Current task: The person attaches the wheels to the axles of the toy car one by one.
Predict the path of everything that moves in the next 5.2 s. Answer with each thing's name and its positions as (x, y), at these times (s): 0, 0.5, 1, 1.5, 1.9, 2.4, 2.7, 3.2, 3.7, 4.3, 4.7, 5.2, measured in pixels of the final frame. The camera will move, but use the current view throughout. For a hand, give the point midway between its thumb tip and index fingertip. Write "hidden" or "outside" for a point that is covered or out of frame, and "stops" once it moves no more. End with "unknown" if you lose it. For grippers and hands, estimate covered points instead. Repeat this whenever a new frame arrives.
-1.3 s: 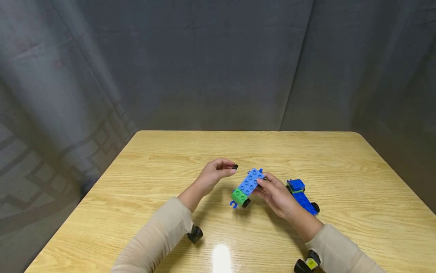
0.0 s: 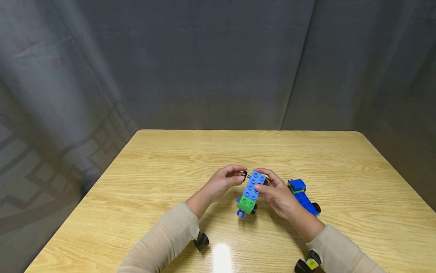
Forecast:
light blue and green toy car: (252, 192) (252, 192) (252, 193) (250, 192) (249, 190) (249, 189) (249, 192) (249, 192) (249, 190) (249, 183) stops
small black wheel: (266, 182) (266, 182) (264, 183) (264, 183) (263, 181) (262, 180) (260, 183) (261, 181) (259, 178) (256, 170) (255, 171) (259, 170)
left hand: (248, 176) (249, 176) (249, 176) (249, 176) (248, 175) (245, 173) (244, 177) (247, 177) (245, 176) (243, 171) stops

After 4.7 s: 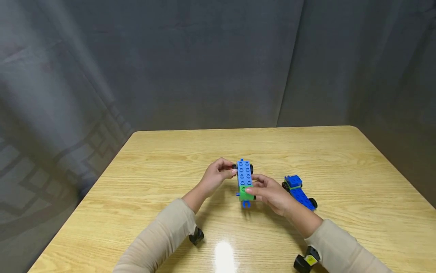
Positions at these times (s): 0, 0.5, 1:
left hand: (238, 170) (236, 167) (228, 168)

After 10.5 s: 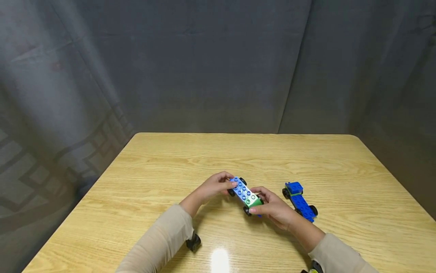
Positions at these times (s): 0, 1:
small black wheel: (243, 181) (233, 180)
small black wheel: (247, 211) (251, 200)
right hand: (252, 202) (256, 191)

